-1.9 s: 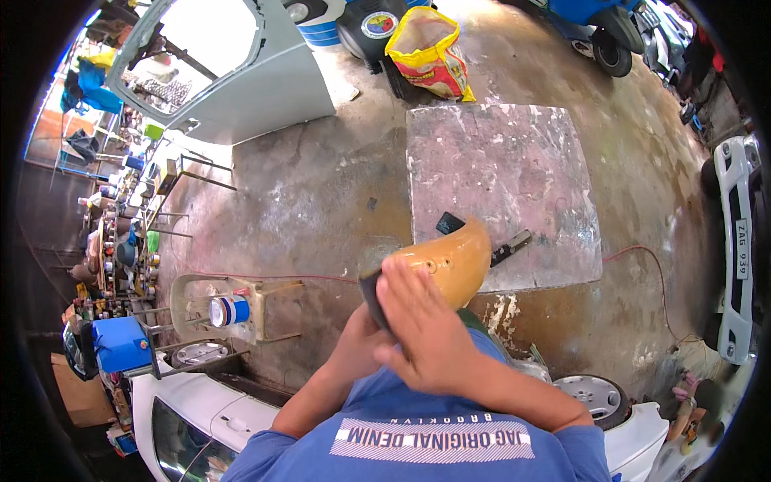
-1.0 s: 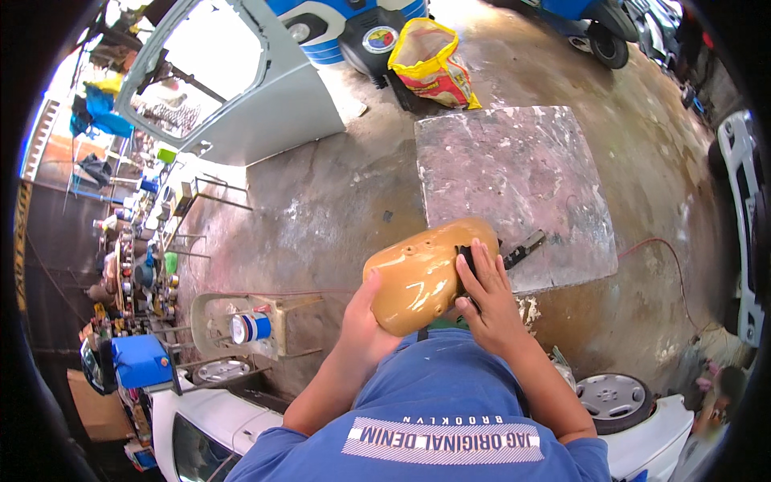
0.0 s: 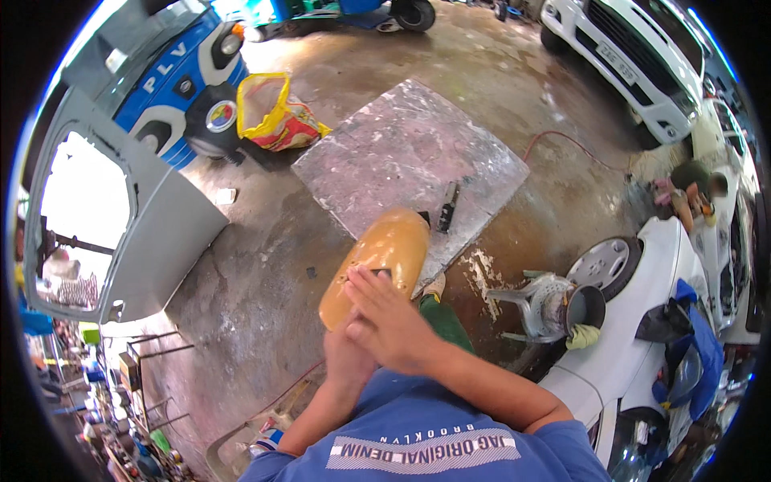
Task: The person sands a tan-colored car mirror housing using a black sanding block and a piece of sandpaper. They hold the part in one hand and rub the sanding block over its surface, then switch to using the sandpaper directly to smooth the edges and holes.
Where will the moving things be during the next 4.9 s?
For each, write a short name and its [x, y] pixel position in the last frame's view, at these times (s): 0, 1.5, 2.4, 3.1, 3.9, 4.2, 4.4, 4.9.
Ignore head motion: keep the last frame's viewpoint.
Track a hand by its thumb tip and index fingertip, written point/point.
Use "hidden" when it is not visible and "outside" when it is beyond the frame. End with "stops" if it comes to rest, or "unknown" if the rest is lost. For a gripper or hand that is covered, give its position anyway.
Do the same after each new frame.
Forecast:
tan curved glossy housing: [379, 263] [358, 292] [373, 202] [364, 286] [347, 273] [362, 271] [368, 273] [369, 253]
black sandpaper pad: [379, 277] hidden hidden hidden [504, 328] [512, 332] [524, 322] [580, 312]
left hand: [362, 314]/[364, 289] [331, 342]/[322, 324] [279, 206]/[268, 95] [310, 365]/[310, 331] [288, 309]/[299, 291] [303, 309]/[314, 290] [307, 309]/[319, 293] [308, 281]/[315, 267]
right hand: [363, 311]/[362, 276] [387, 226]/[389, 224] [454, 197]/[411, 171] [407, 249]/[383, 244] [523, 324]/[501, 322] [528, 327]/[509, 326] [542, 318]/[519, 317] [582, 312]/[578, 313]

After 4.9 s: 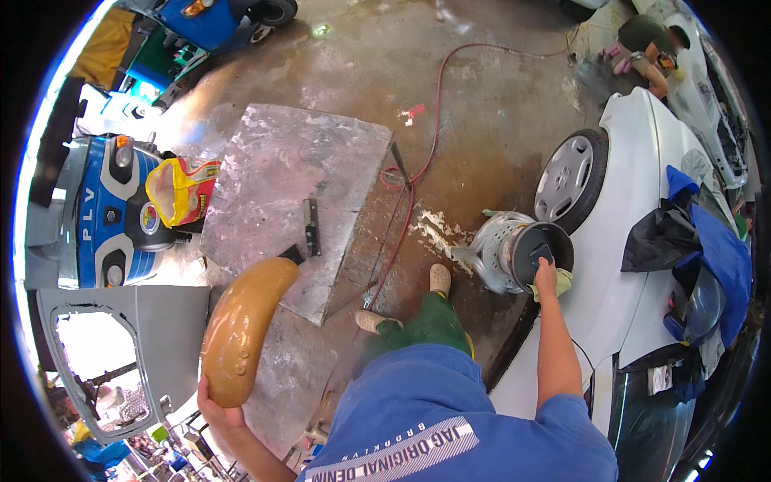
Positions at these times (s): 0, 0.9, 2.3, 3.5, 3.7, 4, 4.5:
tan curved glossy housing: [241, 325] [232, 326] [249, 348] [238, 344] [232, 344] [236, 348] [225, 341]
black sandpaper pad: [542, 254] [540, 240] hidden hidden hidden hidden [215, 342]
left hand: [200, 374]/[207, 357] [193, 369]/[197, 355] [243, 391]/[244, 378] [236, 382]/[237, 370] [232, 377]/[235, 364] [237, 376]/[240, 365] [226, 374]/[228, 361]
right hand: [542, 255]/[541, 254] [535, 243]/[535, 231] [246, 299]/[244, 300] [243, 298]/[241, 298] [235, 349]/[223, 348] [236, 335]/[221, 332] [229, 352]/[219, 349]

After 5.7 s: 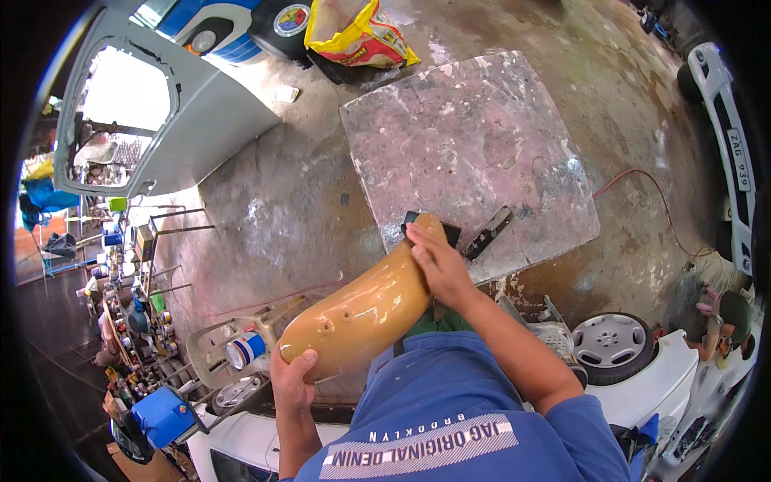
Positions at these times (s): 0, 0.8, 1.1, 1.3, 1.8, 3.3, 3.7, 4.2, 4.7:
tan curved glossy housing: [364, 311] [367, 317] [372, 314] [377, 309] [367, 304] [359, 293] [366, 290] [367, 288] [369, 283]
black sandpaper pad: hidden hidden hidden hidden [429, 228] [413, 242] [412, 241] [412, 243] [426, 226]
left hand: [310, 356]/[307, 325] [313, 365]/[309, 331] [313, 364]/[309, 333] [313, 365]/[308, 332] [295, 355]/[289, 324] [294, 332]/[301, 315] [307, 322]/[317, 309] stops
right hand: [416, 250]/[411, 233] [404, 249]/[402, 237] [409, 239]/[408, 225] [421, 223]/[420, 214] [422, 234]/[428, 222] [402, 256]/[417, 239] [402, 256]/[416, 241] [402, 257]/[419, 239] [414, 233]/[428, 222]

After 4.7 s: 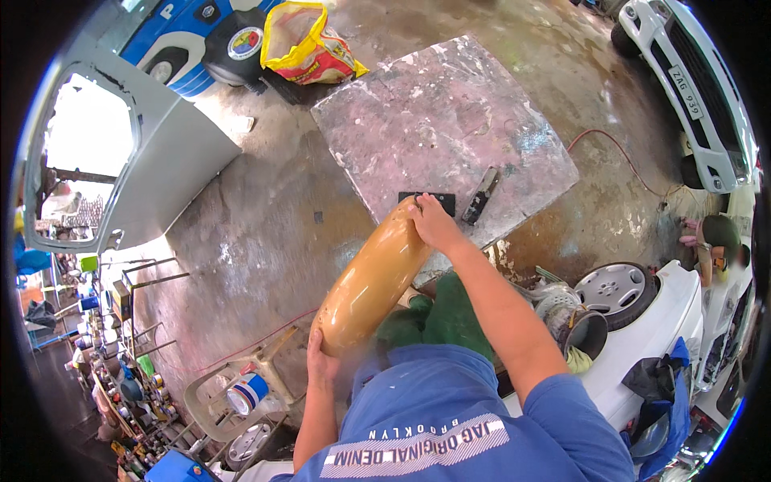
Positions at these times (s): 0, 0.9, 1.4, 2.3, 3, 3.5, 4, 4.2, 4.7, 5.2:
tan curved glossy housing: [371, 277] [375, 277] [383, 279] [383, 281] [381, 283] [375, 284] [374, 292] [381, 288] [379, 294] [391, 291]
black sandpaper pad: [419, 202] [432, 204] [448, 192] [423, 203] [412, 217] [409, 210] [391, 258] [425, 209] [389, 275] [416, 231]
left hand: [314, 329]/[323, 314] [313, 333]/[329, 318] [319, 335]/[335, 320] [339, 333]/[344, 320] [336, 334]/[338, 322] [330, 335]/[327, 323] [329, 338]/[318, 323] [333, 339]/[320, 324] [340, 344]/[326, 330] [347, 346]/[332, 334]
right hand: [410, 209]/[419, 200] [433, 208]/[437, 203] [451, 186]/[450, 179] [414, 213]/[426, 198] [412, 237]/[422, 214] [399, 237]/[409, 212] [401, 276]/[403, 244] [418, 242]/[424, 215] [409, 287]/[407, 257] [418, 269]/[419, 240]

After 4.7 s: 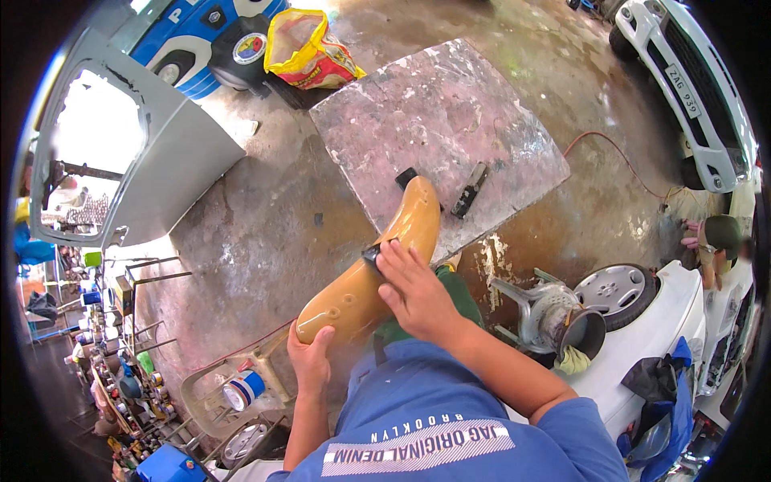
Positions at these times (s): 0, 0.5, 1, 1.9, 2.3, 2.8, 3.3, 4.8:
tan curved glossy housing: [367, 280] [379, 276] [365, 270] [364, 267] [364, 262] [357, 258] [350, 255] [353, 250]
black sandpaper pad: [376, 258] [403, 217] [409, 196] [410, 194] [411, 204] [426, 193] [385, 235] [419, 211]
left hand: [327, 327]/[315, 313] [333, 328]/[320, 316] [315, 325]/[310, 308] [308, 312]/[316, 299] [305, 311]/[313, 299] [292, 307]/[304, 295] [283, 308]/[301, 297] [280, 303]/[299, 290]
right hand: [395, 270]/[394, 243] [404, 253]/[407, 226] [396, 228]/[409, 206] [402, 201]/[413, 191] [405, 216]/[418, 204] [413, 207]/[422, 199] [376, 265]/[395, 233] [415, 219]/[425, 207]

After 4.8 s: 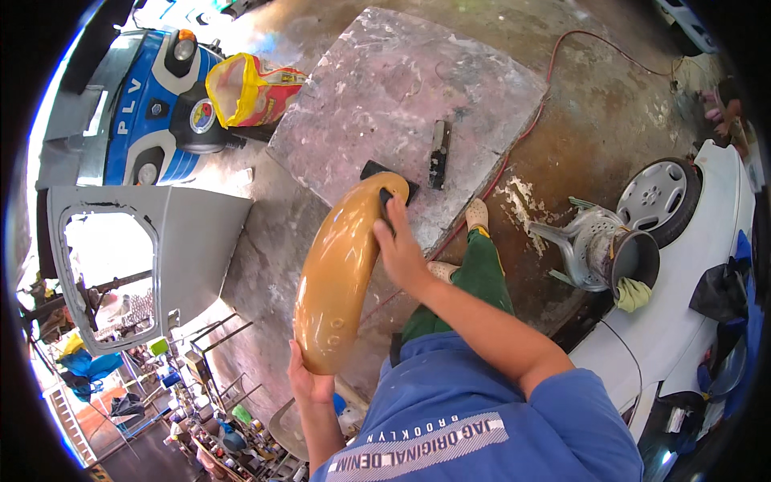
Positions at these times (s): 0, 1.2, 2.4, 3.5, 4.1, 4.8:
tan curved glossy housing: [341, 268] [338, 264] [332, 292] [314, 265] [332, 260] [342, 235]
black sandpaper pad: [387, 205] [344, 281] [350, 235] [619, 250] [619, 236] [626, 256]
left hand: [290, 341]/[305, 323] [293, 342]/[311, 323] [296, 341]/[310, 316] [248, 321]/[252, 293] [259, 321]/[267, 292] [260, 300]/[271, 275]
right hand: [381, 216]/[395, 196] [358, 321]/[343, 282] [366, 259]/[356, 231] [628, 250]/[623, 247] [623, 245]/[626, 237] [625, 259]/[627, 259]

